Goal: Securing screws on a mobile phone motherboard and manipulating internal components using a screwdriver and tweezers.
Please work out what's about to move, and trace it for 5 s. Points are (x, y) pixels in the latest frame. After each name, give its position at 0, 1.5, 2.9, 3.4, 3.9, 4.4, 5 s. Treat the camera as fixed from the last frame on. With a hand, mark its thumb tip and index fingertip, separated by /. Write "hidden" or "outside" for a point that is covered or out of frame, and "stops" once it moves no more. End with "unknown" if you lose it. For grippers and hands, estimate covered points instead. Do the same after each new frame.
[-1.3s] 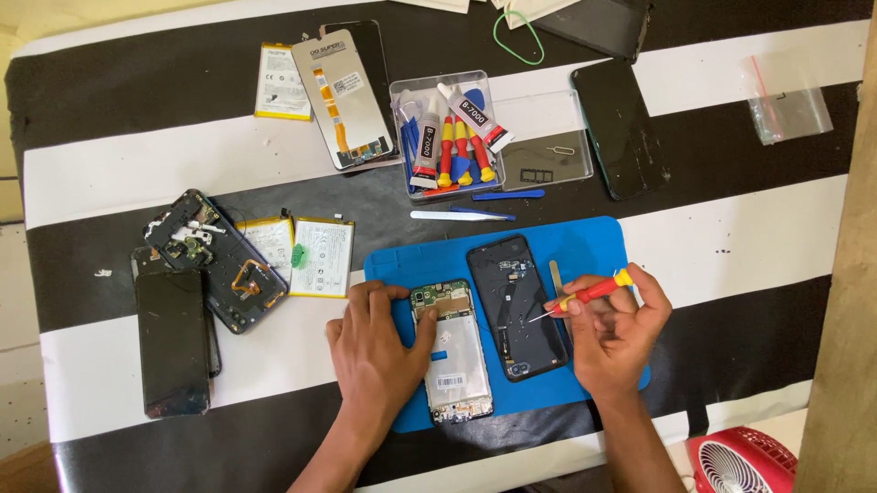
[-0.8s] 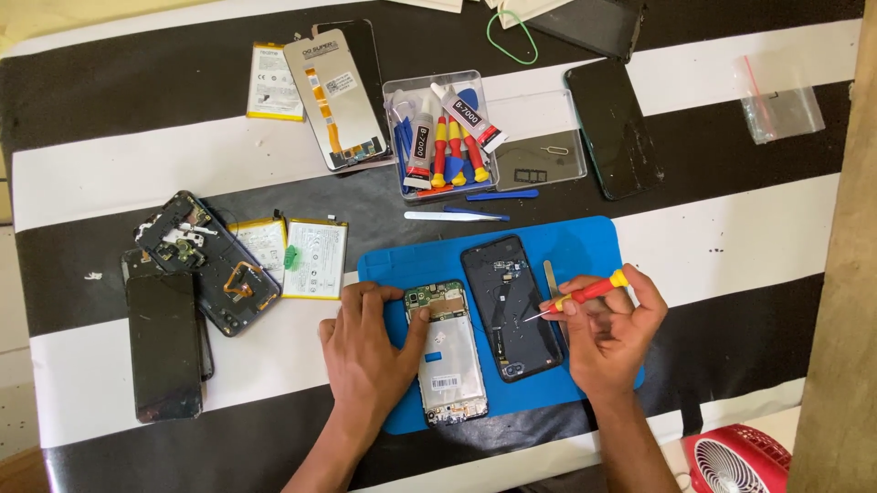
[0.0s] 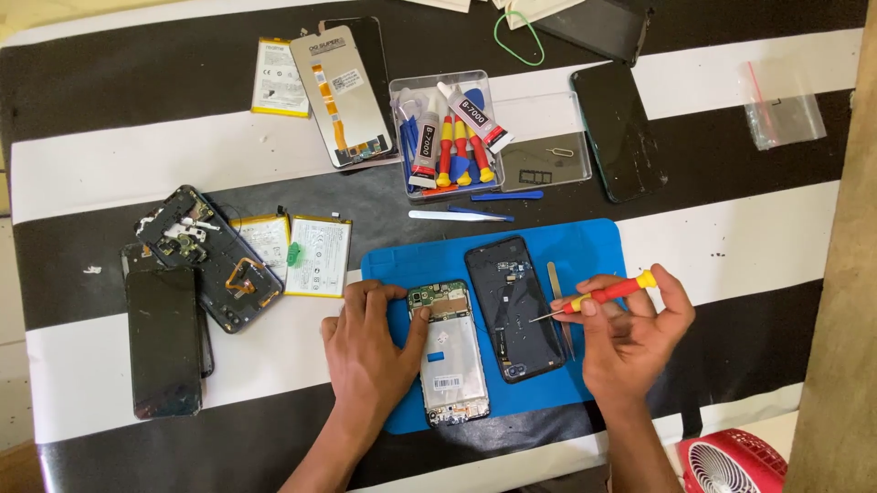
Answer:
red and yellow screwdriver: (603, 294) (525, 279) (525, 279) (525, 282) (515, 303) (506, 313) (500, 315)
right hand: (585, 306)/(647, 273) (510, 294)/(551, 254) (509, 290)/(554, 256) (509, 295)/(556, 263) (495, 312)/(536, 306) (483, 329)/(507, 308) (494, 324)/(490, 311)

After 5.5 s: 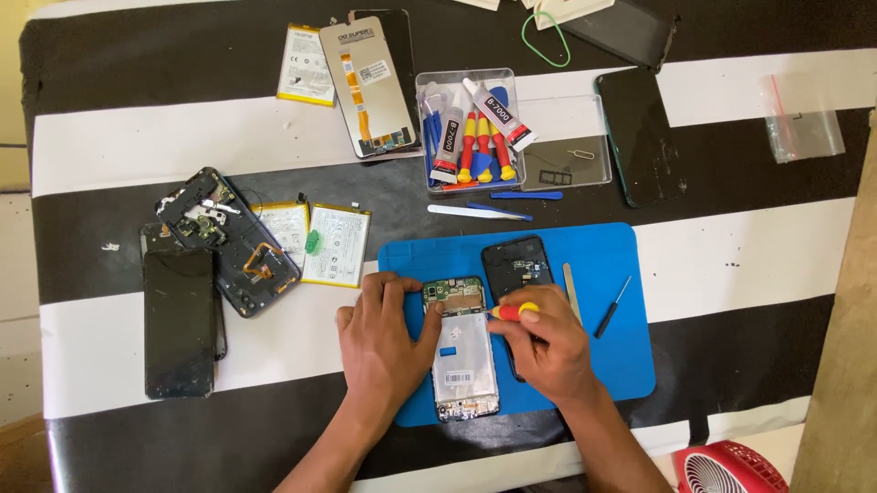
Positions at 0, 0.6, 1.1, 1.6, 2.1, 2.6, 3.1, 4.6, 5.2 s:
left hand: (438, 304)/(415, 287) (451, 305)/(413, 292) (455, 310)/(414, 291) (455, 309)/(413, 290) stops
right hand: (494, 322)/(517, 311) (505, 322)/(514, 311) (506, 313)/(519, 295) (504, 315)/(533, 300) (505, 318)/(514, 302) (507, 315)/(531, 296) (517, 307)/(516, 300) (520, 311)/(501, 306) (512, 294)/(502, 300)

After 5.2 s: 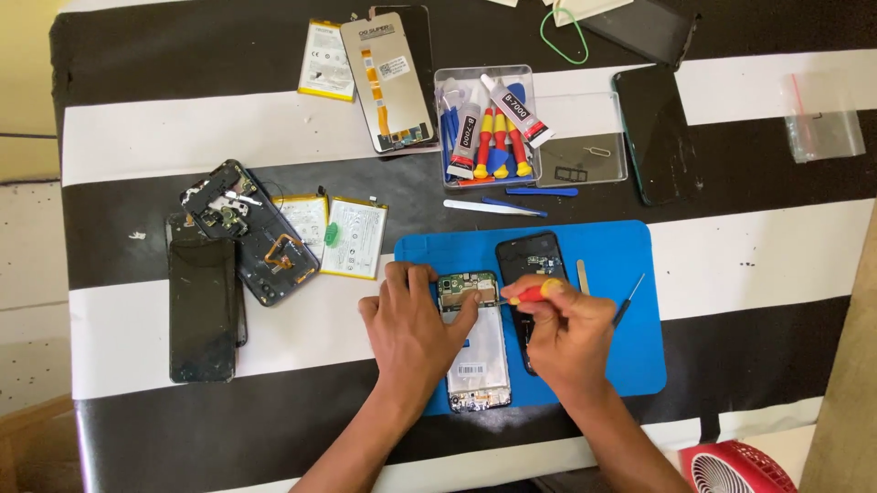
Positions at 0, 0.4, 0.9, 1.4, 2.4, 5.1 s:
red and yellow screwdriver: (532, 293) (654, 296) (673, 306) (631, 291) (638, 288) (629, 313)
metal tweezers: (582, 278) (582, 278) (582, 278) (582, 278) (582, 278) (634, 222)
left hand: (474, 297)/(430, 281) (451, 292)/(430, 278) (466, 303)/(447, 269) (464, 311)/(446, 272) outside unknown
right hand: (529, 287)/(519, 293) (637, 296)/(713, 295) (676, 298)/(726, 280) (627, 300)/(642, 287) (641, 293)/(660, 271) (594, 231)/(595, 211)

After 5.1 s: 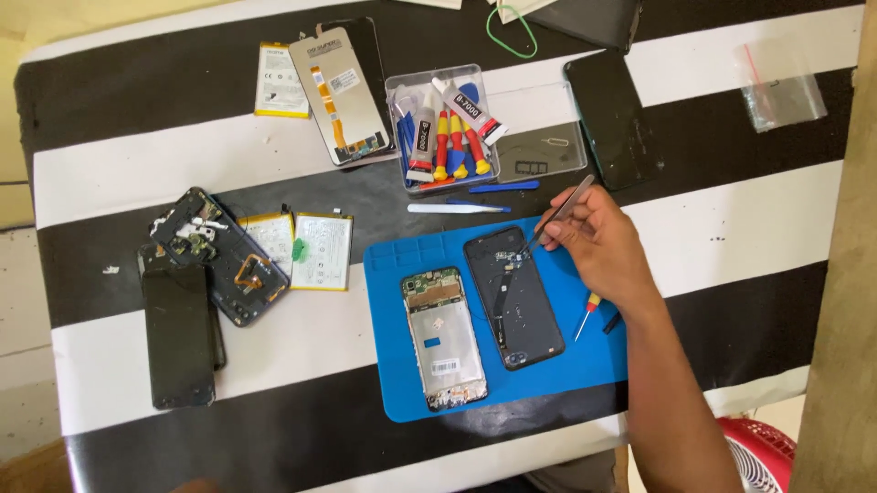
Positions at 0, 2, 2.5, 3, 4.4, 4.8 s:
metal tweezers: (559, 215) (539, 222) (539, 229) (538, 226) (549, 287) (591, 329)
small circuit board with black flex cable: (506, 275) (507, 285) (509, 293) (495, 284) (497, 347) (519, 333)
right hand: (551, 225)/(549, 206) (538, 229)/(530, 213) (539, 236)/(529, 215) (533, 239)/(526, 218) (541, 293)/(545, 282) (579, 339)/(588, 322)

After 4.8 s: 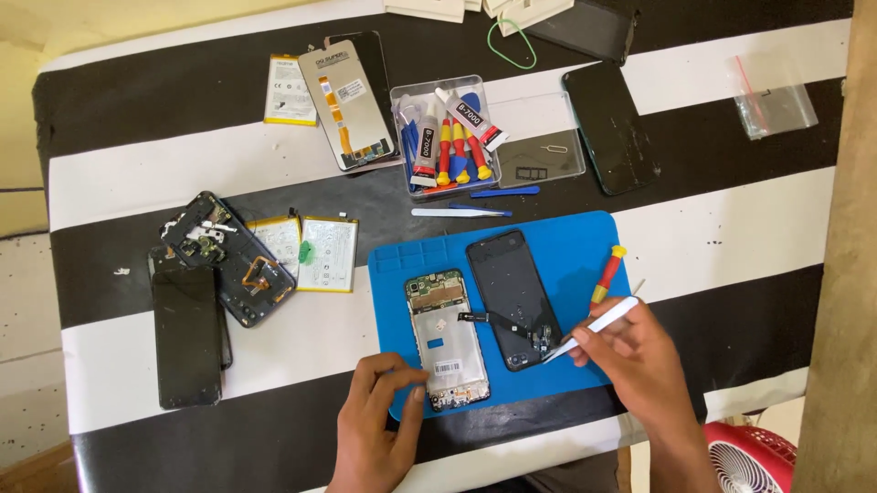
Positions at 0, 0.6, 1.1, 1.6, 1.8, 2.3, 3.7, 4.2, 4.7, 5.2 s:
metal tweezers: (592, 327) (589, 310) (577, 307) (570, 300) (566, 305) (589, 311) (576, 309) (558, 352) (527, 384) (515, 382)
small circuit board with black flex cable: (521, 331) (523, 334) (526, 335) (525, 336) (522, 338) (523, 338) (523, 342) (498, 365) (475, 392) (463, 380)
left hand: (418, 392)/(422, 376) (518, 410)/(518, 385) (537, 411)/(533, 371) (543, 411)/(535, 364) (542, 411)/(534, 363) (540, 414)/(536, 369) (533, 427)/(530, 381) (506, 412)/(500, 398) (472, 418)/(471, 423) (446, 407)/(443, 406)
right hand: (580, 338)/(589, 321) (582, 317)/(593, 300) (576, 313)/(574, 291) (570, 310)/(558, 289) (562, 315)/(558, 295) (579, 319)/(581, 301) (567, 320)/(567, 304) (545, 359)/(550, 345) (516, 388)/(521, 376) (506, 389)/(512, 375)

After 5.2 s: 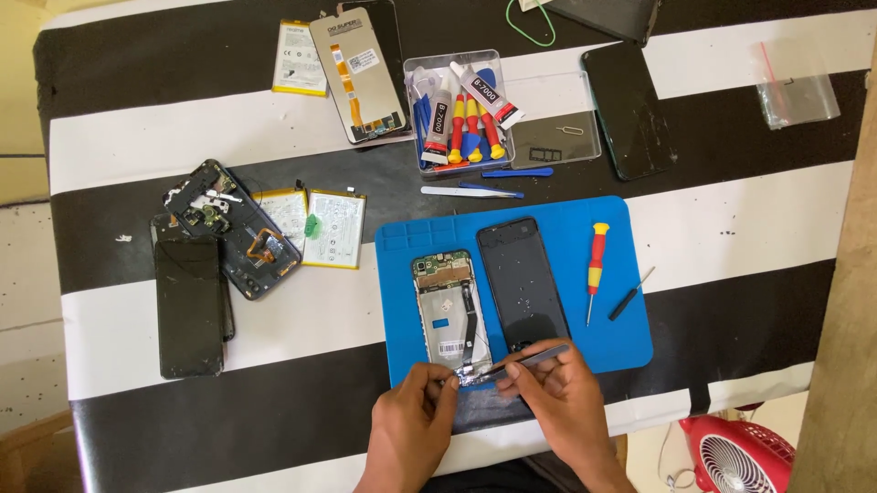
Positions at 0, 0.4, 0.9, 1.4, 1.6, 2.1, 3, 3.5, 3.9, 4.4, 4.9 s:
metal tweezers: (522, 363) (519, 361) (549, 369) (539, 368) (536, 365) (538, 364) (533, 381) (541, 376) stops
left hand: (452, 385)/(448, 384) (456, 390)/(446, 381) (448, 390)/(440, 366) (454, 394)/(439, 370) (458, 393)/(447, 369) (460, 387)/(449, 382) (466, 391)/(450, 362) (464, 389)/(453, 367) (450, 385)/(442, 352) (462, 303)/(470, 280) (441, 290)/(448, 272)
right hand: (513, 369)/(519, 356) (511, 366)/(520, 353) (542, 379)/(555, 361) (525, 379)/(534, 362) (524, 377)/(533, 362) (524, 376)/(531, 360) (521, 391)/(532, 374) (530, 383)/(542, 368) (534, 382)/(546, 369) (533, 379)/(546, 369) (531, 384)/(539, 370)

